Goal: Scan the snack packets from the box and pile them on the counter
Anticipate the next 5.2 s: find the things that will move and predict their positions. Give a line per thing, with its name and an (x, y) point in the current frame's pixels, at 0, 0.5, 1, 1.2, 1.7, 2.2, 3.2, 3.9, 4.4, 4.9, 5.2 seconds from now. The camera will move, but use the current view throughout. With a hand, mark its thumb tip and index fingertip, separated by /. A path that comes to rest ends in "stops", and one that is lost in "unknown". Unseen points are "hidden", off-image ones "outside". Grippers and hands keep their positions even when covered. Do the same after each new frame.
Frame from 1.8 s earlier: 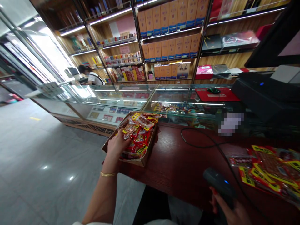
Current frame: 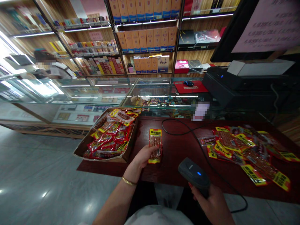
black handheld barcode scanner: (194, 174) (190, 180) (191, 178) (189, 179) (186, 170) (193, 175) hidden hidden (189, 170) stops
long yellow-ended snack packet: (155, 146) (159, 146) (159, 148) (159, 148) (167, 148) (180, 144) (227, 136) stops
small red snack packet: hidden hidden hidden hidden hidden hidden hidden (100, 137) (141, 142) (158, 143) (158, 144)
left hand: (159, 147)/(160, 146) (160, 148)/(161, 144) (159, 151)/(162, 147) (160, 151)/(162, 147) (167, 151)/(169, 148) (181, 147)/(183, 141) (119, 131)/(120, 126) (101, 136)/(97, 132) (133, 139)/(132, 134) (157, 148)/(157, 138) (155, 149)/(156, 140)
right hand: (191, 185)/(190, 187) (190, 191)/(186, 185) (191, 190)/(187, 184) (191, 190)/(186, 183) (187, 179)/(183, 174) (193, 183)/(189, 181) unknown

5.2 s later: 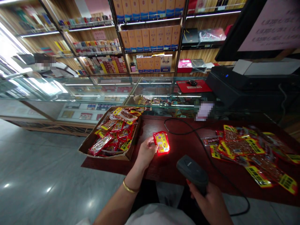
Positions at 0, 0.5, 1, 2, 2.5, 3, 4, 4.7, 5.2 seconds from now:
black handheld barcode scanner: (192, 171) (192, 172) (187, 168) (212, 178) (202, 173) (193, 169) (184, 167) (190, 168) (216, 179)
small red snack packet: (161, 142) (162, 143) (165, 144) (216, 133) (214, 132) (214, 132) (214, 132) (214, 132) hidden
small red snack packet: hidden hidden hidden hidden (105, 141) (127, 143) (156, 144) (164, 143) (217, 134)
left hand: (158, 148)/(159, 139) (159, 148)/(160, 140) (162, 150)/(164, 142) (218, 138)/(221, 135) (112, 140)/(110, 134) (126, 142)/(129, 136) (155, 143)/(156, 137) (162, 143)/(160, 138) (216, 137)/(218, 133)
right hand: (189, 181)/(190, 189) (189, 182)/(190, 190) (186, 176)/(185, 178) (208, 187)/(207, 197) unknown

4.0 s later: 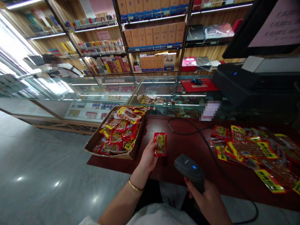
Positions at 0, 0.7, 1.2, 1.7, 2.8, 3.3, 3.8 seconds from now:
black handheld barcode scanner: (189, 169) (196, 169) (223, 182) hidden (198, 169) (201, 174) (198, 171)
small red snack packet: (160, 144) (167, 143) (222, 135) (220, 137) stops
small red snack packet: hidden hidden hidden (114, 136) (141, 129) (166, 137) (167, 138)
left hand: (159, 142)/(160, 137) (166, 144)/(164, 138) (222, 138)/(225, 134) (122, 134)/(120, 130) (139, 135)/(139, 131) (167, 141)/(167, 137) (167, 140)/(167, 137)
right hand: (186, 179)/(188, 189) (193, 178)/(193, 186) (216, 191)/(213, 199) unknown

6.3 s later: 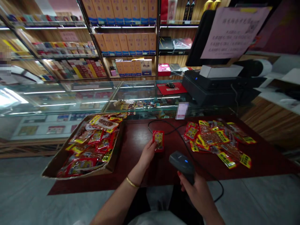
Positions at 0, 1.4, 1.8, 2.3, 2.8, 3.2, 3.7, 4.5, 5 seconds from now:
black handheld barcode scanner: (182, 164) (172, 160) (171, 161) (173, 167) (172, 168) (173, 167) (203, 176) (175, 162) (175, 161)
small red snack packet: (158, 141) (209, 134) stops
small red snack packet: (82, 166) (85, 164) (134, 155) (145, 147) (142, 147) (146, 147) (206, 122) hidden hidden
left hand: (159, 142)/(159, 137) (80, 167)/(75, 159) (131, 151)/(132, 148) (147, 149)/(146, 144) (144, 149)/(143, 145) (147, 148)/(147, 144) (210, 127)/(211, 121) (88, 154)/(83, 153) (85, 157)/(74, 147)
right hand: (178, 172)/(180, 179) (168, 169)/(167, 169) (168, 170)/(167, 171) (170, 176)/(173, 185) (169, 177)/(172, 187) (172, 176)/(174, 184) (198, 183)/(196, 194) (171, 170)/(169, 170) (171, 170)/(169, 171)

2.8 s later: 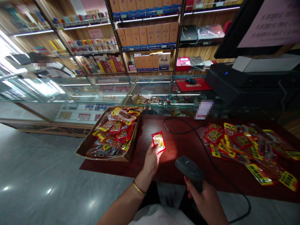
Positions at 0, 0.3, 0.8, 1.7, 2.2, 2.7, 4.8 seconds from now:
black handheld barcode scanner: (189, 169) (191, 168) (228, 185) (192, 163) (193, 163) (192, 163) hidden
small red snack packet: (158, 142) (163, 143) (237, 125) hidden hidden hidden hidden
left hand: (160, 144)/(159, 141) (163, 144)/(163, 140) (240, 131)/(243, 125) (110, 141)/(106, 139) (107, 143)/(99, 133) unknown
right hand: (186, 178)/(188, 188) (189, 177)/(190, 185) (221, 191)/(215, 201) (188, 171)/(184, 170) stops

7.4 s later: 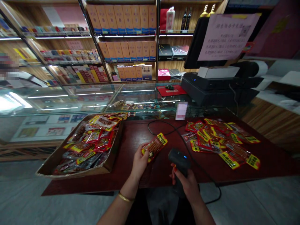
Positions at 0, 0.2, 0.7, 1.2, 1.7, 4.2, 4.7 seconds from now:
black handheld barcode scanner: (179, 160) (176, 169) (178, 175) (180, 174) (182, 176) (179, 180) (186, 181)
long yellow-ended snack packet: (154, 147) (154, 147) (156, 145) (152, 143) (151, 142) (212, 133) (212, 133)
left hand: (151, 149)/(149, 145) (151, 149)/(151, 145) (150, 149)/(152, 145) (149, 152)/(147, 141) (149, 151)/(150, 147) (97, 153)/(93, 148) (73, 150)/(75, 148)
right hand: (174, 168)/(171, 168) (171, 178)/(171, 183) (173, 186)/(177, 194) (175, 185)/(178, 193) (177, 189)/(177, 194) (175, 193)/(180, 204) (182, 192)/(185, 204)

